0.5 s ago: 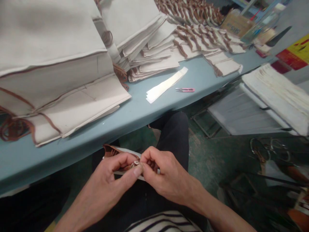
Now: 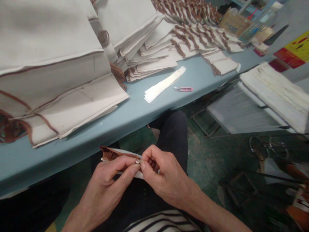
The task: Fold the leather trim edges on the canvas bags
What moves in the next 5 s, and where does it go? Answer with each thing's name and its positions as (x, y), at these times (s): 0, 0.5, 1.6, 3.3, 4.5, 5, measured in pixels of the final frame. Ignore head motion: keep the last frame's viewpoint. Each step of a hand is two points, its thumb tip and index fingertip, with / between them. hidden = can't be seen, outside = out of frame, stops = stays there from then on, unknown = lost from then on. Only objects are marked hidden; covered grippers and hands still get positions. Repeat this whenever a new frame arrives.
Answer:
cream canvas bag with brown leather trim: (129, 161) (133, 161) (133, 164) (130, 161) (139, 152) (142, 149)
left hand: (139, 164)/(144, 171) (135, 165)/(135, 178) (133, 171)/(126, 193) (120, 169)/(127, 174) unknown
right hand: (142, 163)/(143, 169) (141, 167)/(140, 181) (140, 172)/(138, 183) (136, 168)/(135, 167) (151, 149)/(146, 143) (148, 101)/(151, 98)

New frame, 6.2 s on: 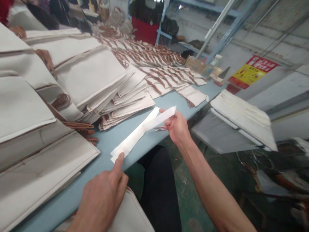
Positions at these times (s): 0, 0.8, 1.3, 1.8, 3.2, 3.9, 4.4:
cream canvas bag with brown leather trim: (129, 216) (129, 216) (129, 216) (129, 216) outside outside outside
white strip: (157, 120) (164, 112) (169, 105) hidden outside outside outside

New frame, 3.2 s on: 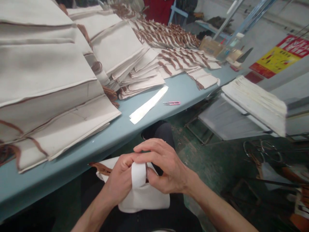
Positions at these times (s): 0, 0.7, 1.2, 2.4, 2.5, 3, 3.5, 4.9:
cream canvas bag with brown leather trim: (135, 190) (132, 190) (129, 188) (134, 190) (131, 191) (123, 193) (135, 178) (131, 188)
white strip: (139, 174) (140, 181) (140, 185) (164, 155) (168, 150) (137, 174) (155, 175) (138, 174)
left hand: (156, 167)/(149, 181) (155, 162)/(152, 179) (159, 167)/(157, 178) (128, 174)/(134, 176) (115, 173)/(123, 184) (116, 182)/(123, 188) (134, 179)/(137, 190) (126, 163)/(123, 182)
right hand: (148, 168)/(134, 163) (139, 177)/(133, 178) (137, 177)/(129, 177) (172, 128)/(169, 145) (165, 132)/(169, 147) (138, 171)/(144, 182) (156, 174)/(153, 185) (132, 170)/(138, 180)

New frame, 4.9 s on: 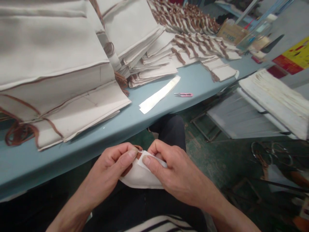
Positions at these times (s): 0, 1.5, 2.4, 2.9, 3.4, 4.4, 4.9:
cream canvas bag with brown leather trim: (139, 174) (137, 174) (136, 177) (136, 174) (136, 177) (138, 186) (137, 185)
white strip: (150, 160) (146, 161) (142, 168) (138, 184) (140, 185) (151, 206) (150, 209)
left hand: (138, 149)/(133, 167) (136, 150)/(133, 169) (128, 166)/(132, 174) (129, 170)/(132, 181) (136, 170)/(133, 183) (124, 184)/(121, 200) (128, 185)/(124, 203)
right hand: (144, 156)/(149, 166) (139, 157)/(146, 163) (132, 166)/(140, 171) (130, 173)/(139, 178) (134, 174)/(138, 179) (128, 184)/(129, 182) (134, 177)/(138, 186)

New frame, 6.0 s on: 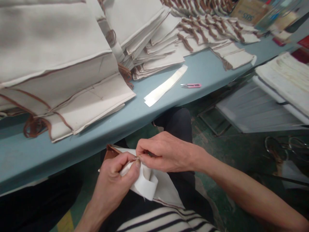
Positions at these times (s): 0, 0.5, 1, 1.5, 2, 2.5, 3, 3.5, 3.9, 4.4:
cream canvas bag with brown leather trim: (150, 179) (147, 180) (147, 172) (146, 167) (150, 173) (145, 173) (147, 171) (148, 168) (153, 178) (157, 178)
white strip: (145, 186) (148, 194) (148, 169) (150, 181) (154, 187) (156, 191) (152, 187) (154, 188) (151, 192) (157, 194)
left hand: (138, 161)/(138, 173) (137, 170)/(135, 184) (137, 165)/(139, 175) (136, 166)/(141, 166) (129, 175)/(146, 166) (138, 177)/(143, 169) (139, 173)/(138, 180) (150, 165)/(140, 184) (141, 168)/(131, 191) (140, 174)/(135, 195)
right hand: (142, 156)/(143, 161) (142, 179)/(139, 168) (136, 178)/(149, 172) (146, 169)/(150, 172) (147, 174)/(148, 176) (154, 172)/(152, 180) (153, 174)/(150, 182) (156, 168)/(153, 174) (152, 165)/(159, 170) (149, 165)/(165, 165)

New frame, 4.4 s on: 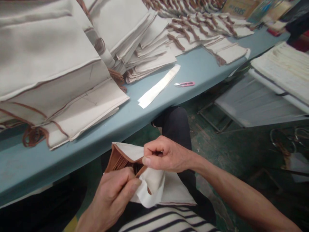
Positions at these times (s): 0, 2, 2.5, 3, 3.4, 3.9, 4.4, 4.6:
cream canvas bag with brown leather trim: (150, 179) hidden hidden hidden (182, 167) (176, 150) (176, 150) (170, 149)
white strip: (150, 195) hidden hidden hidden (217, 196) (204, 165) hidden hidden
right hand: (140, 167)/(157, 165) (156, 141)/(150, 144) (166, 132)/(159, 142) (198, 126)/(172, 126) (191, 159)/(185, 155) (197, 130)/(201, 136) (168, 148)/(177, 139) (166, 149)/(177, 143)

